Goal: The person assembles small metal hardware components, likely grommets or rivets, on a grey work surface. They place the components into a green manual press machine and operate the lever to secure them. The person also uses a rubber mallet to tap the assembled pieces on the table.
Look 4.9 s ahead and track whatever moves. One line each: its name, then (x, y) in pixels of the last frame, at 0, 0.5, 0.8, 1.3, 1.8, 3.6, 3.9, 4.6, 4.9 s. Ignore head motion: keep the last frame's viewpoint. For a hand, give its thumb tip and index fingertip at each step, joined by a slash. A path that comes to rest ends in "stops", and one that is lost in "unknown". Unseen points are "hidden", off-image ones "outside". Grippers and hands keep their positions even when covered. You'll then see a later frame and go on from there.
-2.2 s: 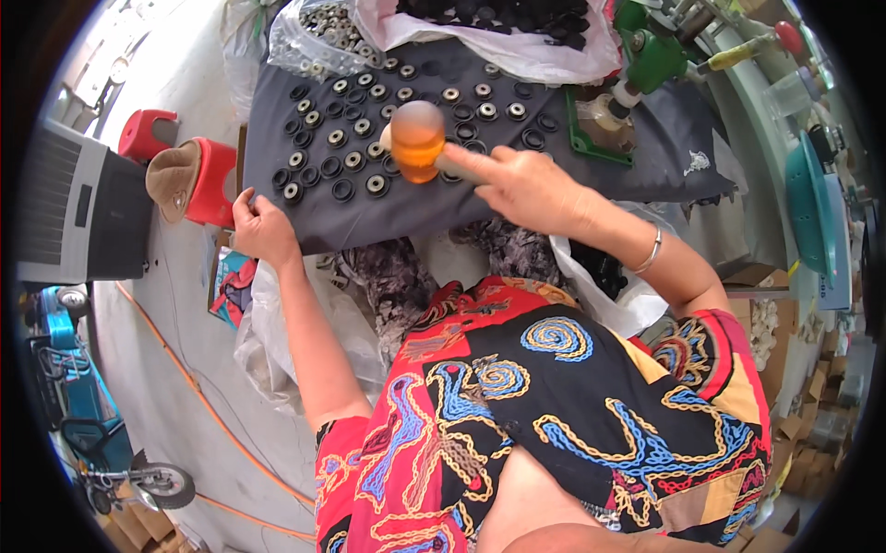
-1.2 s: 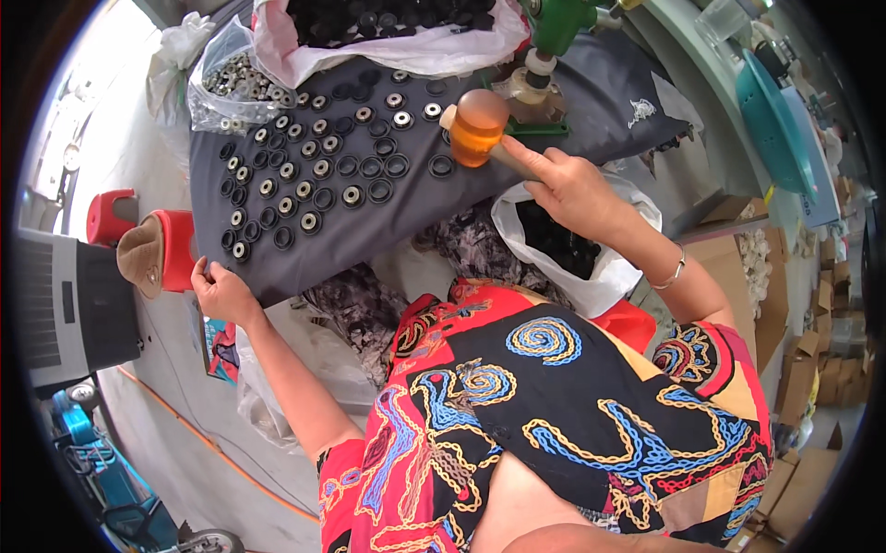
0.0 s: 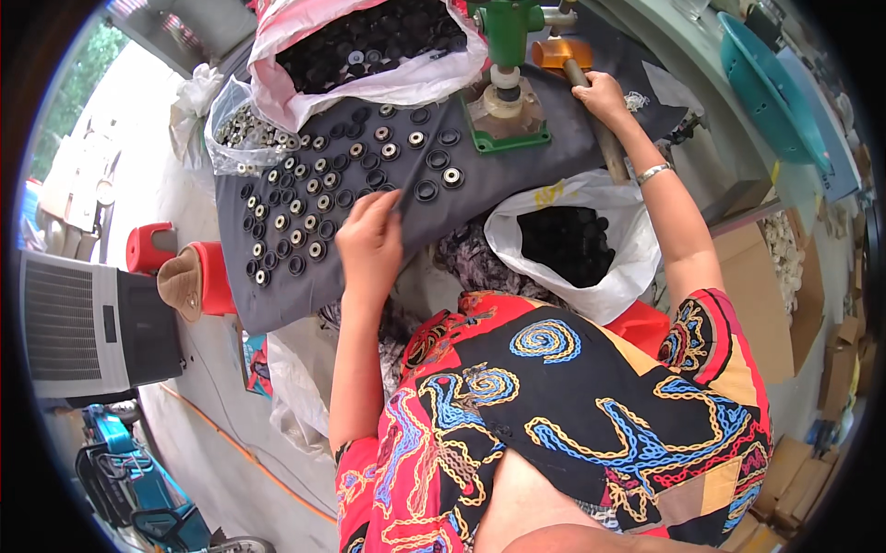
press lever with red knob: (566, 7) (566, 7) outside outside outside hidden hidden (576, 1) (570, 1)
black wheel with metal bearing: (453, 177) (453, 177) (453, 177) (453, 177) hidden hidden hidden (482, 115) (482, 114)
left hand: (391, 213)/(394, 192) (430, 216)/(431, 205) (429, 211)/(432, 193) (431, 229)/(429, 213) (455, 200)/(455, 180) (454, 214)/(445, 197) (460, 216)/(451, 195) (492, 127)/(466, 92) (494, 119)/(467, 86)
right hand: (572, 87)/(580, 85) outside outside outside outside unknown

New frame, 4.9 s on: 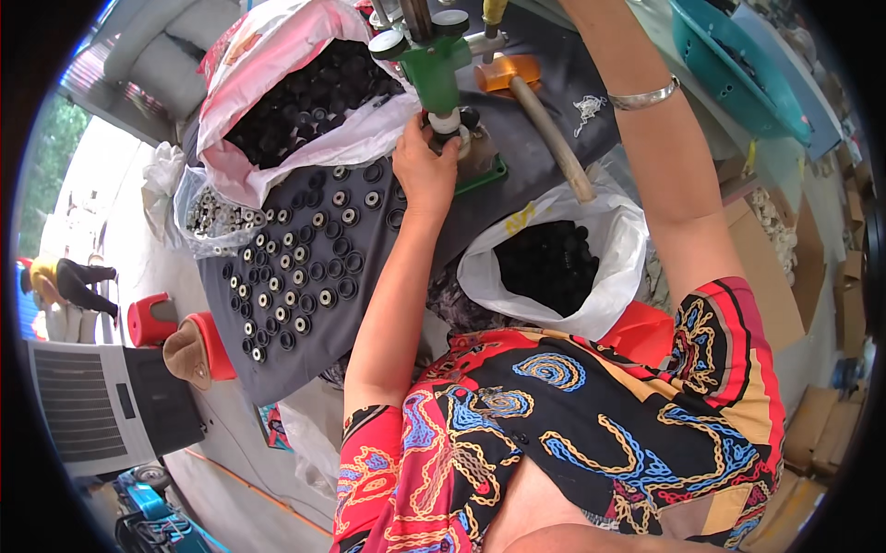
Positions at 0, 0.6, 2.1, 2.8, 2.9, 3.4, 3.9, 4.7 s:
press lever with red knob: (493, 11) (538, 84) hidden (494, 28) (497, 22) (512, 33) (530, 80) (496, 28)
black wheel with metal bearing: (372, 199) hidden (373, 201) (422, 156) (436, 142) (438, 142) (437, 143) hidden
left hand: (456, 144)/(422, 115) (385, 168)/(368, 145) (380, 203)/(377, 185) (433, 166)/(414, 147) (449, 155)/(425, 130) (453, 145)/(420, 120) (364, 181)/(363, 165) (325, 189)/(316, 172)
right hand: outside (610, 119)/(593, 129) outside outside outside outside (611, 104)/(593, 121) outside

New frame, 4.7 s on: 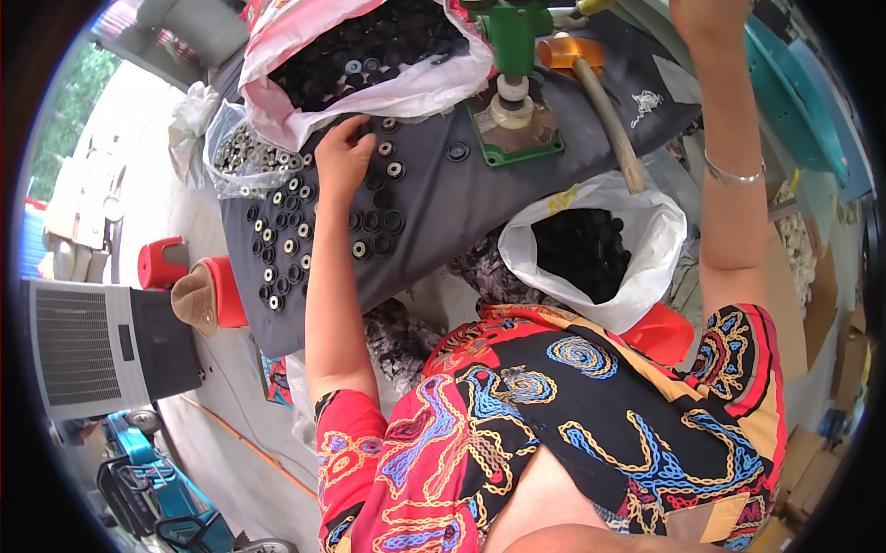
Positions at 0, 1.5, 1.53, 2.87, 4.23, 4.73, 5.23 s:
black wheel with metal bearing: (386, 148) (488, 113) (493, 110) hidden hidden hidden hidden
left hand: (373, 138)/(365, 121) (482, 126)/(467, 96) (489, 124)/(474, 93) (372, 178)/(371, 169) (409, 179)/(405, 160) (409, 175)/(412, 168) (416, 167)/(416, 161)

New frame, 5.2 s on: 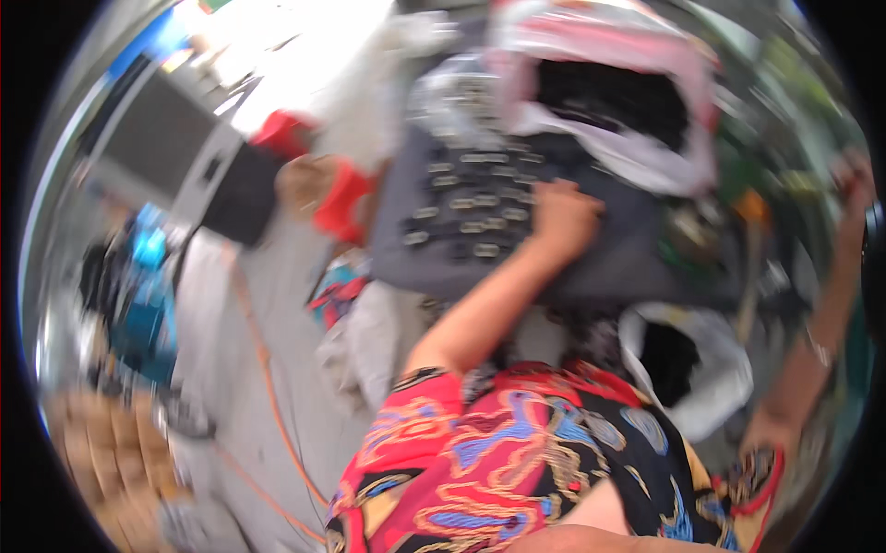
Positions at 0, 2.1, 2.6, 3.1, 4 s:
left hand: (589, 218)/(591, 212) (512, 225)/(513, 212) (516, 255)/(521, 247) (550, 274)/(553, 272) (545, 285)/(556, 267)
right hand: (844, 151)/(838, 148) (829, 101)/(826, 102) unknown

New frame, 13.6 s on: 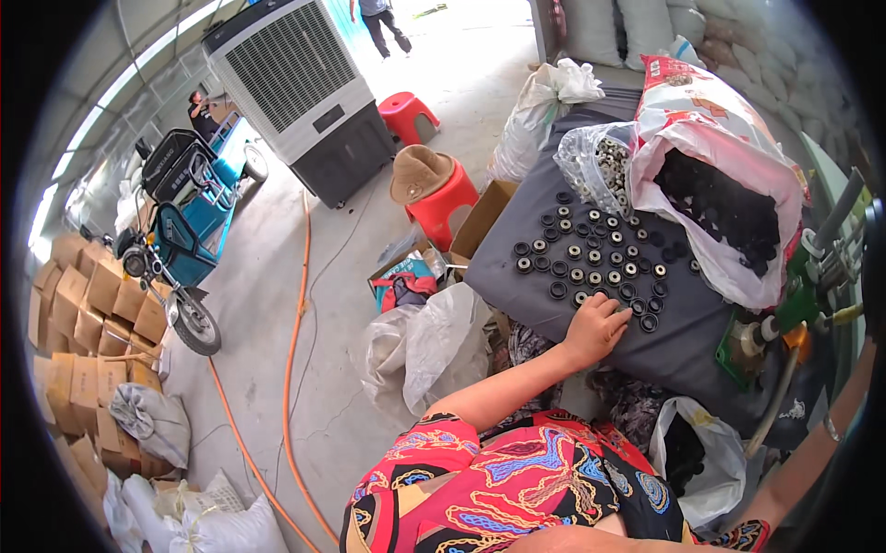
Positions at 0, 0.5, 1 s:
black wheel with metal bearing: hidden (652, 308) (739, 323)
left hand: (622, 328)/(629, 311) (651, 318)/(659, 288) (736, 334)/(746, 296)

